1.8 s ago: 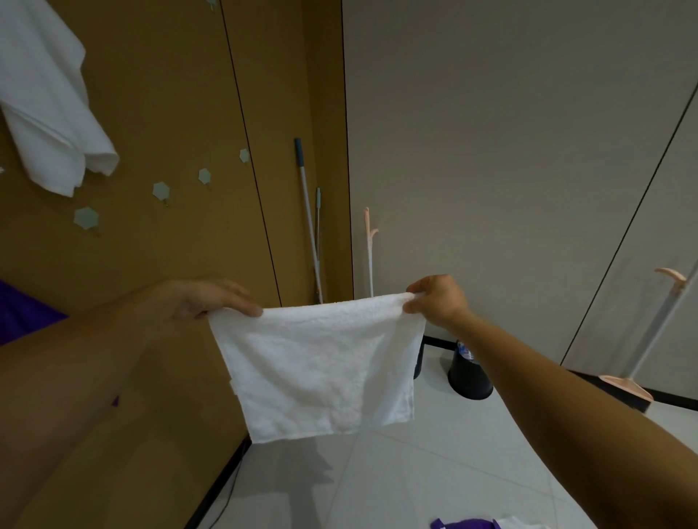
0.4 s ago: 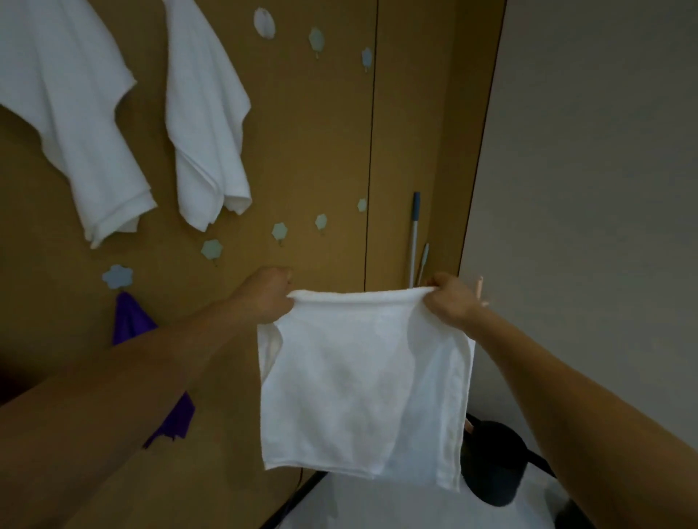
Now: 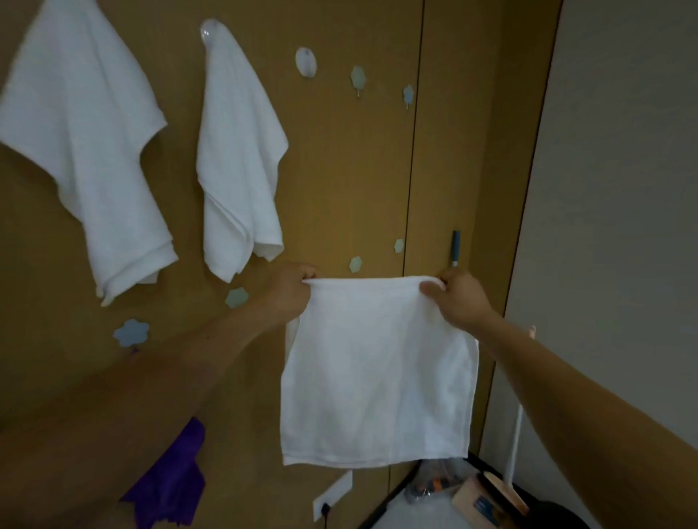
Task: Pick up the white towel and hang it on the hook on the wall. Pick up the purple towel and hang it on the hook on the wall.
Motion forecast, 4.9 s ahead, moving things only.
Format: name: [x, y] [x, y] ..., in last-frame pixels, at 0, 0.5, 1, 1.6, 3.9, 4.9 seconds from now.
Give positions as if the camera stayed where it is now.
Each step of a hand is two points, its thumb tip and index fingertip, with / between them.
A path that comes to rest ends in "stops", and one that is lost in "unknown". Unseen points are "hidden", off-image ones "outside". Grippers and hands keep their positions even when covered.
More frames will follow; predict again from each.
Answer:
white towel: [378, 371] [375, 278] [362, 203] [319, 159] [334, 236] [334, 236]
left hand: [296, 288]/[319, 291] [367, 215]/[348, 228] [327, 113]/[317, 117] [286, 51]/[273, 51] [390, 387]/[383, 391] outside
right hand: [422, 280]/[431, 295] [377, 209]/[381, 211] [357, 121]/[364, 129] [318, 52]/[325, 56] [417, 383]/[424, 389] outside

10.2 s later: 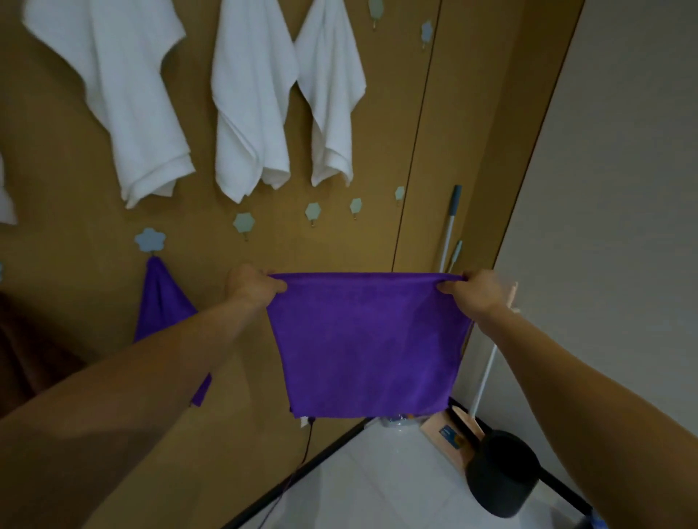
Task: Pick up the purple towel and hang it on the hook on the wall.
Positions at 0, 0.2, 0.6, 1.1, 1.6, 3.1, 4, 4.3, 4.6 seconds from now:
purple towel: [369, 344] [352, 342] [300, 312] [262, 334] [246, 316] [257, 321] [257, 330] stops
left hand: [283, 286]/[275, 278] [273, 279]/[264, 277] [245, 256]/[249, 252] [259, 250]/[252, 259] [228, 242]/[221, 254] [255, 329]/[245, 329] [417, 457]/[422, 429] outside outside
right hand: [437, 285]/[448, 292] [412, 266]/[424, 271] [365, 242]/[362, 235] [279, 237]/[282, 241] [257, 236]/[262, 238] [274, 318]/[272, 306] [460, 473]/[469, 464] outside outside

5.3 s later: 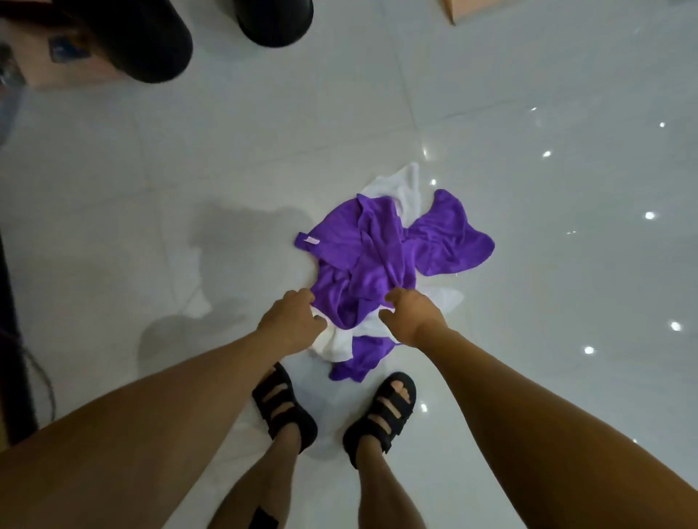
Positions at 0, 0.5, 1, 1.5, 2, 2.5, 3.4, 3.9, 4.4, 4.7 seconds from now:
purple towel: [425, 242] [409, 247] [341, 242] [113, 73] hidden hidden hidden hidden hidden hidden
left hand: [322, 316]/[310, 295] [326, 297]/[317, 286] [321, 293]/[303, 230] unknown
right hand: [382, 308]/[387, 299] [375, 296]/[374, 288] [367, 203]/[365, 213] unknown

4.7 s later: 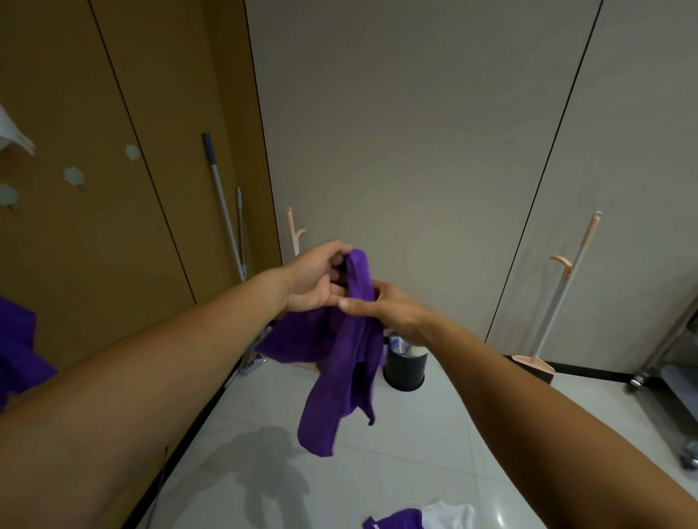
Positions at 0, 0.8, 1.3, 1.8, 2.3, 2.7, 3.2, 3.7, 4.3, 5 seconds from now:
purple towel: [340, 349] [354, 357] [357, 353] [363, 355] [365, 359] [342, 361] [334, 356] [315, 369] [222, 317] [125, 304]
left hand: [353, 253]/[366, 269] [341, 307]/[350, 272] [357, 276]/[357, 310] [337, 296]/[329, 302] [296, 283]/[296, 288] [267, 280]/[265, 282] [240, 290]/[241, 293] [218, 314]/[212, 319] [128, 287]/[121, 289] [11, 258]/[12, 251]
right hand: [337, 303]/[342, 296] [371, 286]/[351, 294] [369, 286]/[363, 293] [414, 290]/[405, 301] [417, 307]/[426, 321] [424, 291]/[431, 298] [433, 285]/[432, 272] [388, 291]/[386, 279] [291, 259]/[296, 258] [143, 239]/[147, 235]

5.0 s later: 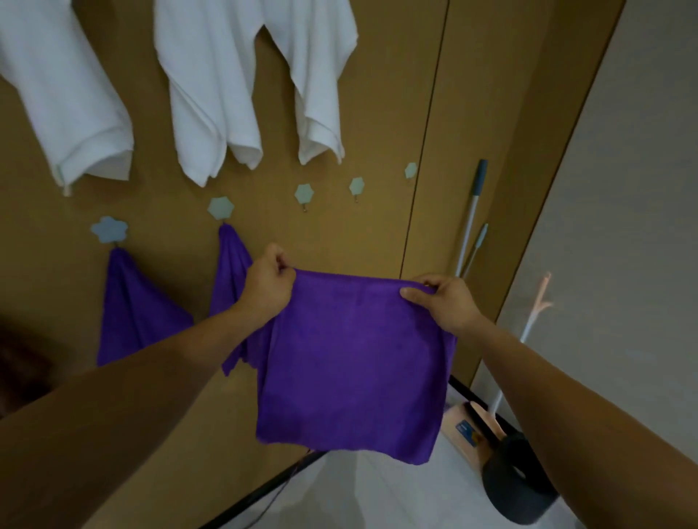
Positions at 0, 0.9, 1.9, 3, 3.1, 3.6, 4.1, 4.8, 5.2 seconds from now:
purple towel: [351, 365] [341, 259] [324, 249] [317, 260] [316, 262] [312, 266] [312, 266] hidden hidden
left hand: [285, 269]/[288, 267] [306, 207]/[301, 220] [297, 234]/[287, 220] [297, 279]/[288, 270] [296, 285]/[283, 276] [315, 336]/[305, 330] [400, 443]/[400, 412] outside outside
right hand: [399, 292]/[404, 288] [339, 204]/[339, 211] [314, 218]/[308, 213] [317, 272]/[315, 264] [321, 278]/[318, 268] [336, 317]/[349, 297] [448, 465]/[469, 454] outside outside

